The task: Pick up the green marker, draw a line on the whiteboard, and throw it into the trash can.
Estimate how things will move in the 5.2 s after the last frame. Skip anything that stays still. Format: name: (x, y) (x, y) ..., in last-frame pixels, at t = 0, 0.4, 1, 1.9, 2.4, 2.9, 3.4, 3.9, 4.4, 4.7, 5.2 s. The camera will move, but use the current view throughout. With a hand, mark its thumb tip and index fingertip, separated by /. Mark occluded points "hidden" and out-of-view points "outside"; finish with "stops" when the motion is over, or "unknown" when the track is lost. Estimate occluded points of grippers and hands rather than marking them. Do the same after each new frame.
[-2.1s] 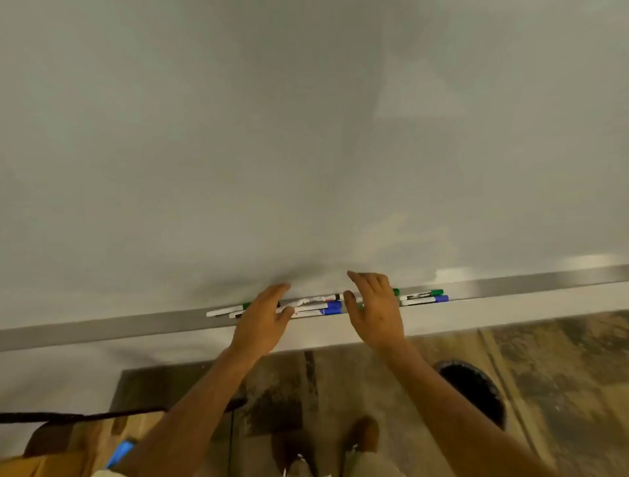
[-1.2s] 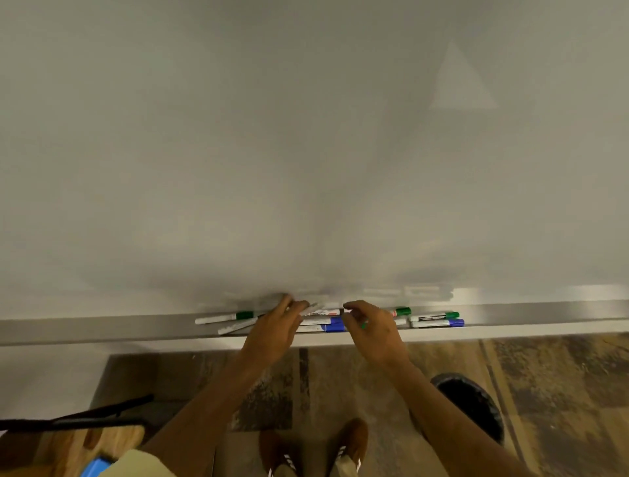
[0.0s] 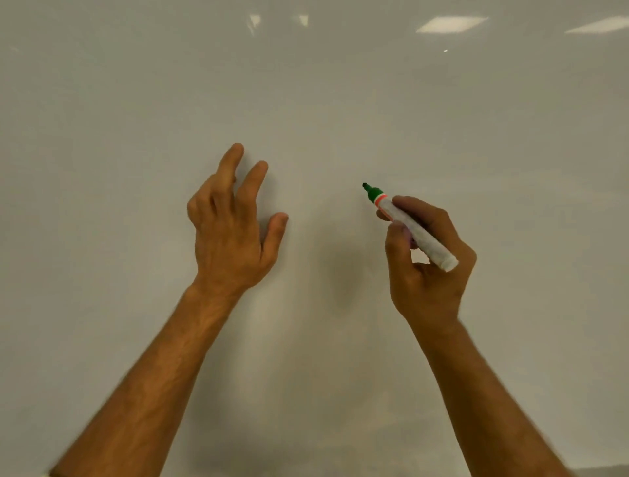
green marker with red label: (411, 227) (378, 288) (382, 223) (384, 304) (401, 281) (354, 314) (388, 359) (536, 392) (619, 423) (628, 415) (604, 398)
left hand: (283, 208)/(258, 164) (224, 207)/(249, 175) (237, 198)/(258, 179) (237, 204)/(265, 174) (292, 264)/(261, 207) (314, 326)/(308, 251) (352, 383)/(367, 308) (501, 398)/(539, 335) (569, 386)/(570, 336) (568, 364)/(599, 338) (545, 352)/(537, 363)
right hand: (401, 218)/(398, 199) (373, 279)/(364, 264) (378, 217)/(375, 197) (379, 295)/(367, 280) (402, 275)/(380, 272) (364, 290)/(334, 303) (390, 338)/(366, 357) (507, 365)/(498, 391) (610, 385)/(573, 410) (593, 372)/(607, 411) (569, 367)/(566, 388)

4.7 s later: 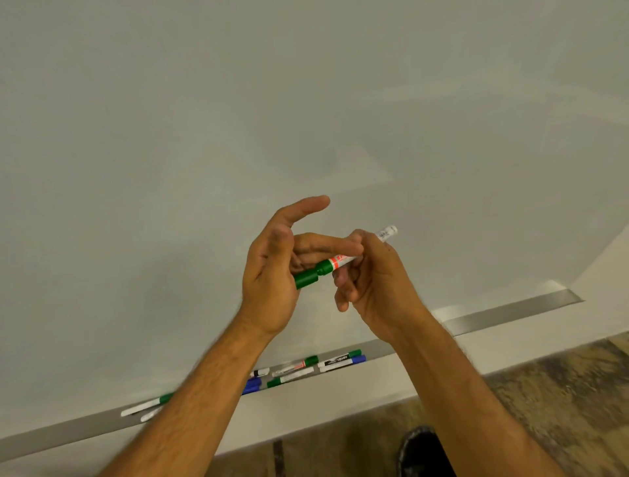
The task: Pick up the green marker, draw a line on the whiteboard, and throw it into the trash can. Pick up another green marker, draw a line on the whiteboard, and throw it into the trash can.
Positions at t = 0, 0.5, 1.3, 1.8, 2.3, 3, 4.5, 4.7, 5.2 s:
green marker with red label: (348, 256) (337, 246) (342, 263) (404, 371) outside hidden (391, 436) hidden hidden
green marker with black label: (340, 359) (340, 359) (340, 359) (340, 359) (340, 359) (340, 359) (327, 309) (294, 280) (241, 234)
left hand: (281, 220)/(322, 196) (257, 212)/(282, 227) (267, 219)/(287, 219) (369, 333)/(374, 338) (400, 450)/(398, 439) (380, 389)/(383, 379) (328, 321)/(327, 306) (307, 287)/(301, 278) (227, 250)/(230, 237)
right hand: (354, 231)/(338, 256) (337, 231)/(324, 246) (325, 251)/(318, 255) (400, 361)/(396, 359) outside (389, 390)/(385, 384) (329, 305)/(326, 295) (317, 281)/(313, 270) (242, 220)/(238, 222)

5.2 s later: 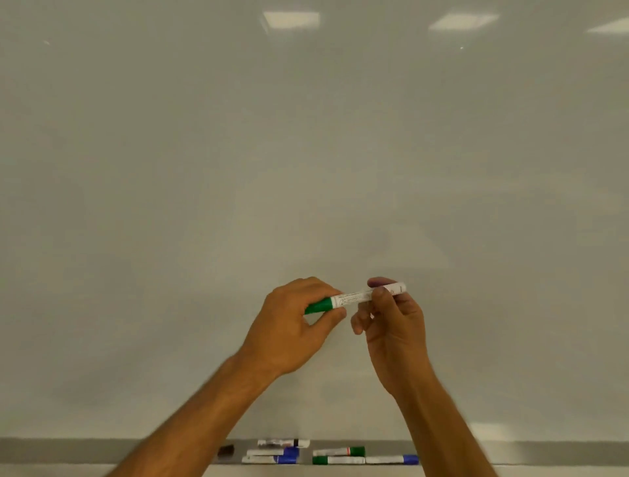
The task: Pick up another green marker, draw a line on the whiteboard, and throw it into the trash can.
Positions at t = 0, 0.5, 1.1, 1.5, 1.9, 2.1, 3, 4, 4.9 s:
green marker with black label: (355, 297) (319, 268) (344, 207) (310, 215) (324, 192) (303, 197) (292, 235) (350, 239) (418, 339)
left hand: (346, 309)/(349, 298) (292, 282)/(294, 282) (209, 159)/(226, 117) (228, 158)/(227, 117) (226, 157)/(226, 117) (225, 156)/(225, 116) (213, 166)/(228, 122) (308, 244)/(305, 202) (404, 327)/(406, 290)
right hand: (372, 288)/(360, 287) (296, 258)/(281, 265) (320, 191)/(312, 184) (290, 200)/(293, 191) (302, 180)/(306, 168) (285, 182)/(288, 175) (267, 223)/(267, 216) (341, 222)/(320, 229) (414, 325)/(402, 323)

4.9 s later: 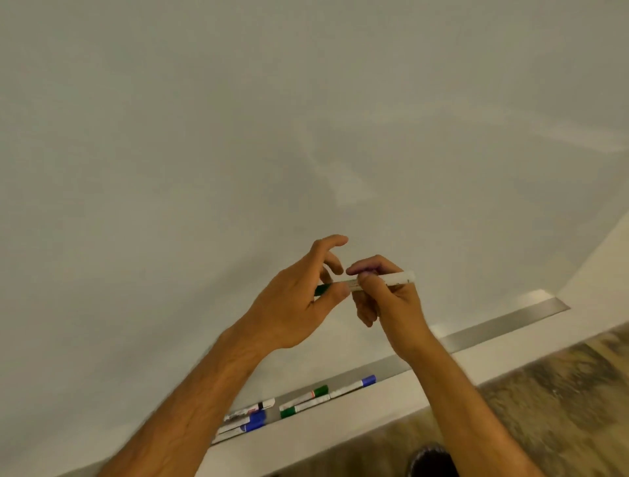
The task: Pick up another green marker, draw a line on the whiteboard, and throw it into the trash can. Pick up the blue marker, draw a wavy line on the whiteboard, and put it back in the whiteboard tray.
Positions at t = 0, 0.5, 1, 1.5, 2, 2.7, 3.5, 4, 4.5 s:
green marker with black label: (365, 283) (463, 412) outside outside outside outside hidden hidden hidden
blue marker with blue cap: (353, 387) (353, 387) (353, 387) (353, 387) (353, 387) (342, 396) (275, 262) (233, 225) (86, 127)
left hand: (349, 280)/(345, 237) (412, 388)/(413, 371) outside outside (393, 430)/(394, 410) (308, 412)/(310, 397) (248, 284)/(254, 281) outside outside
right hand: (360, 274)/(347, 275) (469, 399)/(458, 397) outside outside (403, 417)/(399, 410) (351, 393)/(340, 386) (252, 263)/(241, 273) (221, 212)/(203, 220) (40, 123)/(41, 81)

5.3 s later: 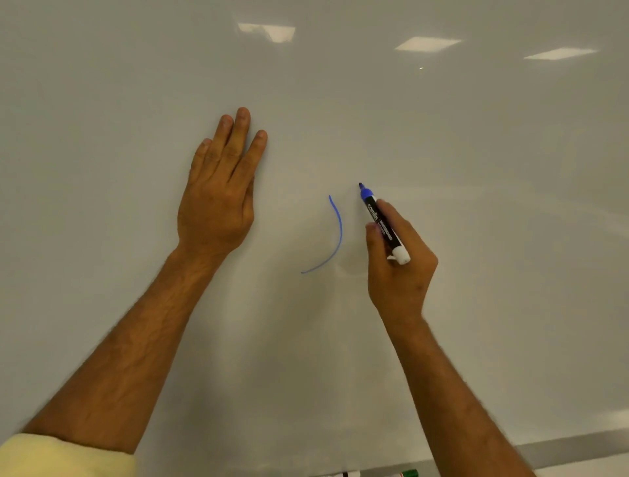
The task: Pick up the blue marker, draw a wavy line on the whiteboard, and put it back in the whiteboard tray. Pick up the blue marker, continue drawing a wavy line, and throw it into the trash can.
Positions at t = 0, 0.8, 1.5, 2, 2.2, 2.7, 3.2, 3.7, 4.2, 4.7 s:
blue marker with blue cap: (384, 224) (404, 232) (415, 316) (410, 346) (422, 355) (362, 392) (183, 464) outside outside outside
left hand: (239, 170)/(254, 127) (238, 169)/(254, 127) (237, 170)/(258, 154) (369, 355)/(369, 313) (402, 366)/(397, 320) (342, 391)/(338, 351) outside/(184, 463) outside outside outside
right hand: (378, 225)/(382, 202) (398, 236)/(403, 211) (406, 310)/(405, 290) (402, 339)/(388, 336) (403, 354)/(387, 350) (349, 387)/(330, 387) (211, 459)/(196, 455) outside outside outside

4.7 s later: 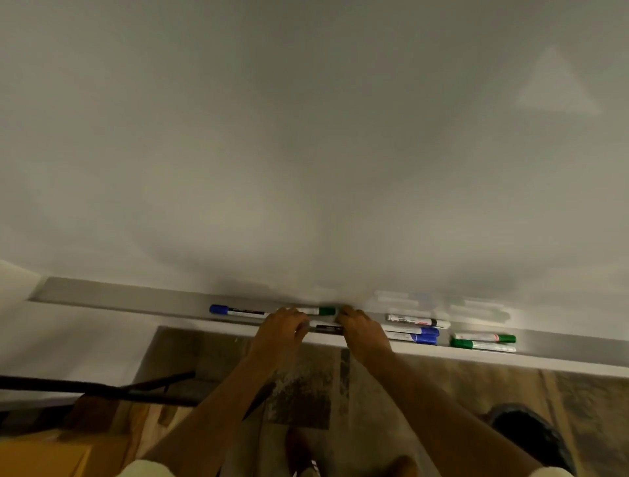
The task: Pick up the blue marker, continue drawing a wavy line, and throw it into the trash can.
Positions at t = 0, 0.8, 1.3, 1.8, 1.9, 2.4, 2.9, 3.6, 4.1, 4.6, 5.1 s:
blue marker with black cap: (329, 329) outside hidden hidden hidden hidden hidden hidden hidden hidden hidden
left hand: (308, 328)/(310, 326) outside unknown
right hand: (341, 330)/(336, 320) outside unknown

